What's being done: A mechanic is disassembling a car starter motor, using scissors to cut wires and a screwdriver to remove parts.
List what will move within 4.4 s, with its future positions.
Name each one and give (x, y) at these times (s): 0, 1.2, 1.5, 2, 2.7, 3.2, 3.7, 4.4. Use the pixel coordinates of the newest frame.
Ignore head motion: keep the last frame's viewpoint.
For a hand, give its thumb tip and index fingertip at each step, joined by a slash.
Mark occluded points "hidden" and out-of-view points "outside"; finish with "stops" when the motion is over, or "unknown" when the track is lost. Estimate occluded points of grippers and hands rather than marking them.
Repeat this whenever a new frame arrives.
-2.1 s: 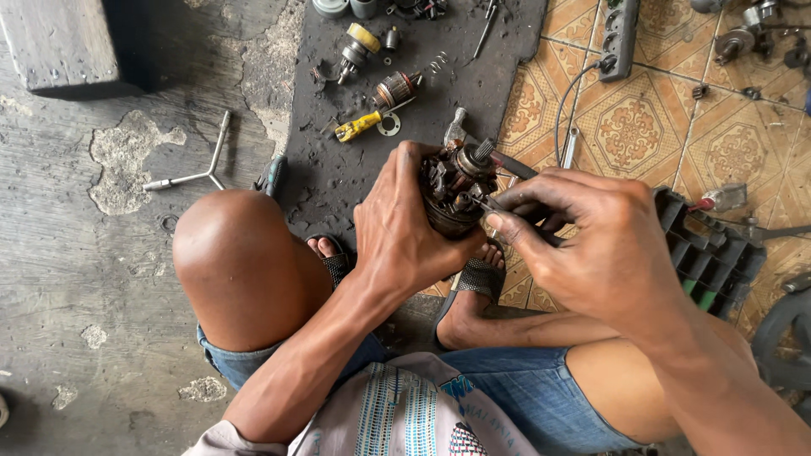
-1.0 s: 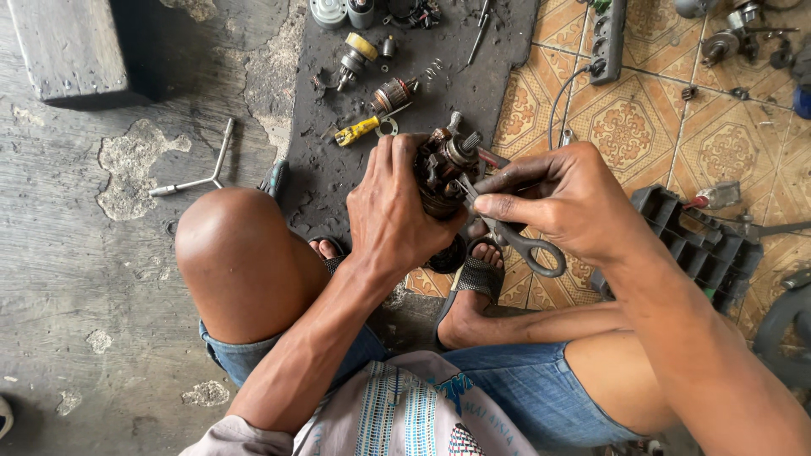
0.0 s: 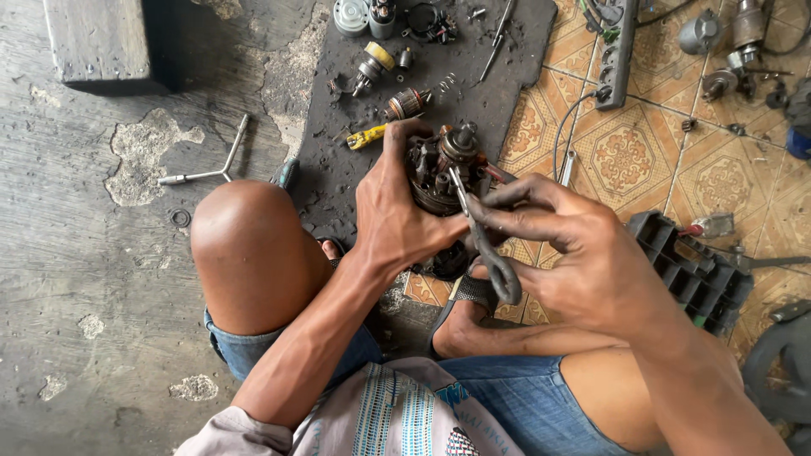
cylindrical starter motor body with brush holder: (441, 171) (457, 192) (455, 189) (455, 193) (462, 188) (459, 176) (420, 160) (402, 190)
black-handled scissors: (483, 241) (458, 262) (458, 260) (411, 221) (401, 202) (399, 193) (490, 189) (605, 186)
left hand: (488, 210)/(431, 148) (486, 234)/(426, 150) (486, 235)/(422, 148) (489, 236)/(436, 152) (434, 189)/(439, 153) (455, 169)/(441, 150) (443, 176)/(425, 153) (388, 167)/(398, 163)
right hand: (478, 290)/(470, 222) (478, 245)/(484, 208) (470, 235)/(481, 208) (466, 224)/(483, 216) (452, 243)/(479, 198) (484, 210)/(515, 153) (434, 159)/(394, 131) (611, 201)/(606, 189)

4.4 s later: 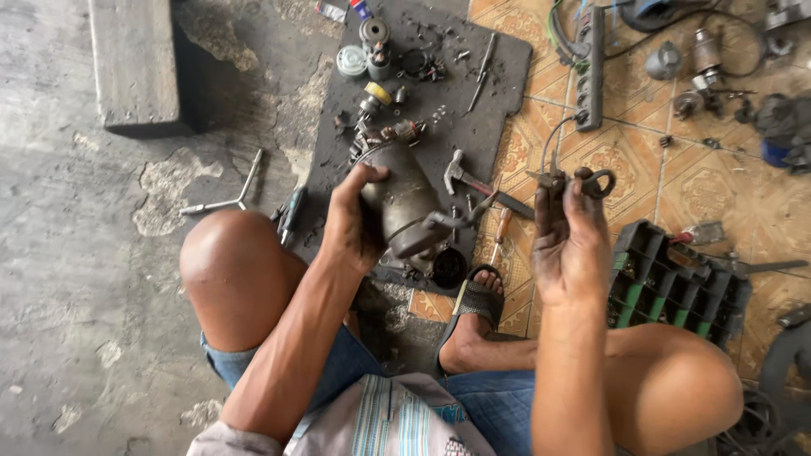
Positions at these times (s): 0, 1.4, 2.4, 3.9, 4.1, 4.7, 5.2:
cylindrical starter motor body with brush holder: (400, 196) (420, 186) (425, 191) (424, 189) (428, 189) (427, 191) (444, 203)
black-handled scissors: (577, 182) (540, 217) (526, 214) (490, 252) (489, 248) (472, 261) (306, 228)
left hand: (388, 175)/(396, 174) (439, 223)/(421, 141) (442, 233)/(421, 148) (459, 211)/(418, 149) (468, 214)/(419, 144) (467, 221)/(423, 156) (485, 231)/(446, 178)
right hand: (582, 194)/(579, 186) (485, 195)/(531, 183) (484, 204)/(516, 187) (453, 215)/(483, 225) (474, 217)/(488, 229) (515, 224)/(464, 229) (501, 168)/(491, 166)

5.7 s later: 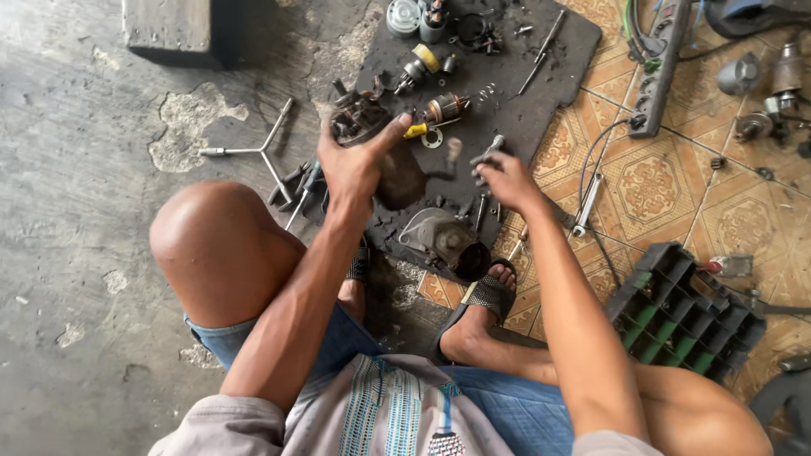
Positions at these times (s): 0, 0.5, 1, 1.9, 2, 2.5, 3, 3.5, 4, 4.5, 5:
cylindrical starter motor body with brush holder: (375, 146) (372, 157) (367, 176) (367, 176) (367, 176) (367, 176) (367, 176) (367, 176) (367, 176) (376, 183) (424, 205)
black-handled scissors: (326, 191) (326, 191) (326, 191) (326, 191) (326, 191) (326, 191) (326, 191) (321, 196) (420, 222) (462, 219) (468, 223)
grey metal starter drive housing: (444, 241) (444, 241) (441, 243) (439, 238) (445, 233) (479, 136) (480, 135) (481, 143) stops
left hand: (420, 137)/(376, 127) (399, 172)/(362, 140) (393, 206)/(341, 220) (432, 265)/(435, 212) (434, 262)/(437, 209) (477, 177)/(461, 124) (419, 228)/(410, 221) (338, 213)/(330, 211) (387, 239)/(373, 232) (403, 206)/(370, 179) (435, 238)/(420, 205)
right hand: (477, 181)/(473, 176) (478, 231)/(470, 223) (476, 236)/(467, 228) (434, 273)/(463, 228) (436, 268)/(465, 224) (466, 168)/(505, 120) (471, 181)/(517, 113) (449, 223)/(458, 213) (411, 227)/(407, 231) (461, 222)/(451, 228) (455, 223)/(458, 225)

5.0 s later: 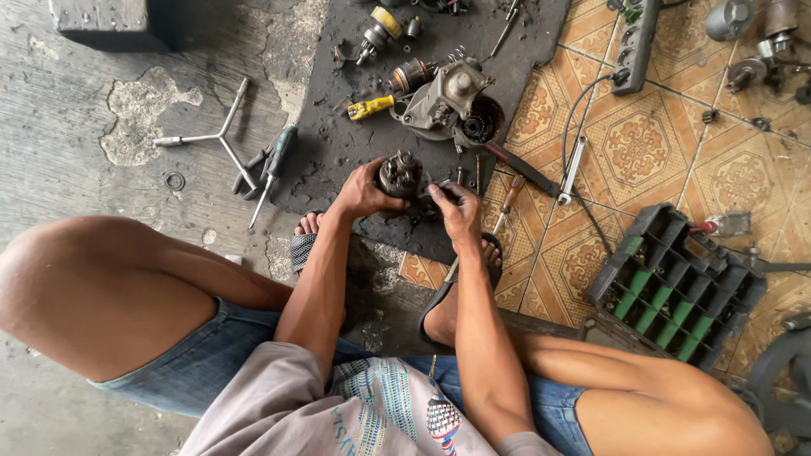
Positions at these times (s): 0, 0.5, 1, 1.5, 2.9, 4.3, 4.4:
cylindrical starter motor body with brush holder: (399, 177) (392, 181) (390, 180) (392, 181) (403, 171) (416, 172) (414, 173)
black-handled scissors: (445, 193) (428, 184) (421, 184) (419, 179) (415, 178) (415, 197) (410, 199)
left hand: (411, 211)/(395, 178) (399, 157)/(406, 145) (405, 145)/(407, 154) (400, 140)/(401, 150) (420, 203)/(410, 139) (424, 191)/(411, 142) (423, 188)/(410, 142)
right hand: (431, 193)/(435, 195) (416, 191)/(419, 188) (409, 190)/(411, 189) (409, 184)/(411, 183) (413, 190)/(414, 181) (419, 178)/(422, 175) (417, 175)/(423, 173)

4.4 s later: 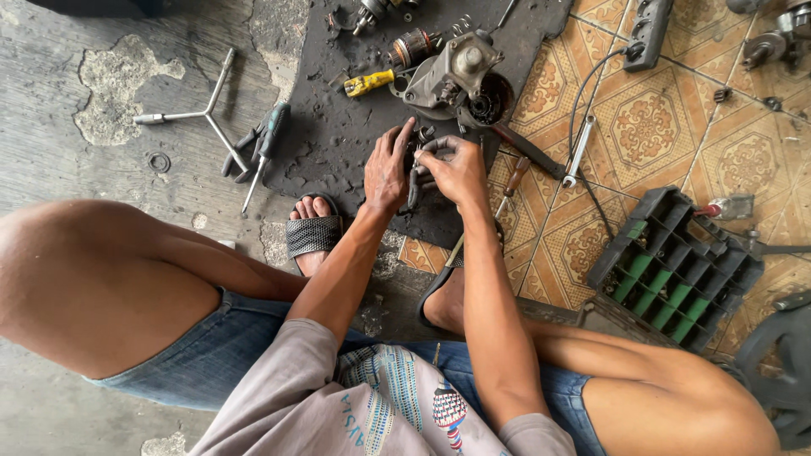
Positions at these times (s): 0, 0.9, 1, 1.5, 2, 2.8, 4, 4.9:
cylindrical starter motor body with brush holder: (417, 152) (415, 153) (412, 154) (409, 154) (411, 151) (403, 148) (373, 181) (362, 169)
black-handled scissors: (413, 181) (402, 180) (399, 181) (392, 185) (390, 182) (409, 166) (434, 205) (434, 205)
left hand: (427, 169)/(414, 120) (415, 160)/(405, 119) (412, 162)/(404, 121) (407, 168)/(400, 123) (407, 171)/(400, 123) (416, 178)/(378, 113) (376, 220)/(366, 142) (364, 205)/(372, 148)
right hand: (422, 156)/(428, 153) (416, 174)/(417, 166) (414, 171)/(415, 167) (414, 177)/(411, 168) (412, 176)/(416, 171) (404, 190)/(412, 199) (380, 203)/(389, 176) (349, 203)/(383, 161)

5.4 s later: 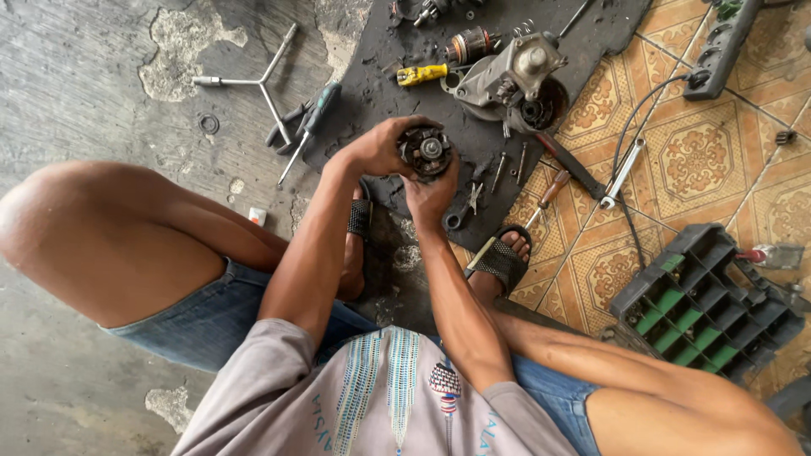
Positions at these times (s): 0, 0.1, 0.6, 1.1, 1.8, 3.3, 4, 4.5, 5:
cylindrical starter motor body with brush holder: (427, 152) (433, 149) (433, 156) (433, 156) (432, 154) (437, 150) (448, 146) (451, 146) (457, 148)
left hand: (416, 188)/(440, 131) (417, 174)/(431, 120) (395, 154)/(385, 132) (405, 158)/(413, 143) (396, 166)/(397, 142) (413, 128)/(400, 120) (438, 134)/(421, 115) (445, 128)/(436, 100) (435, 136)/(452, 125)
right hand: (398, 163)/(451, 143) (405, 157)/(458, 143) (410, 177)/(459, 158) (435, 185)/(454, 174) (426, 181)/(458, 170) (416, 164)/(457, 139) (426, 160)/(465, 140) (431, 162)/(468, 139) (431, 162)/(472, 141)

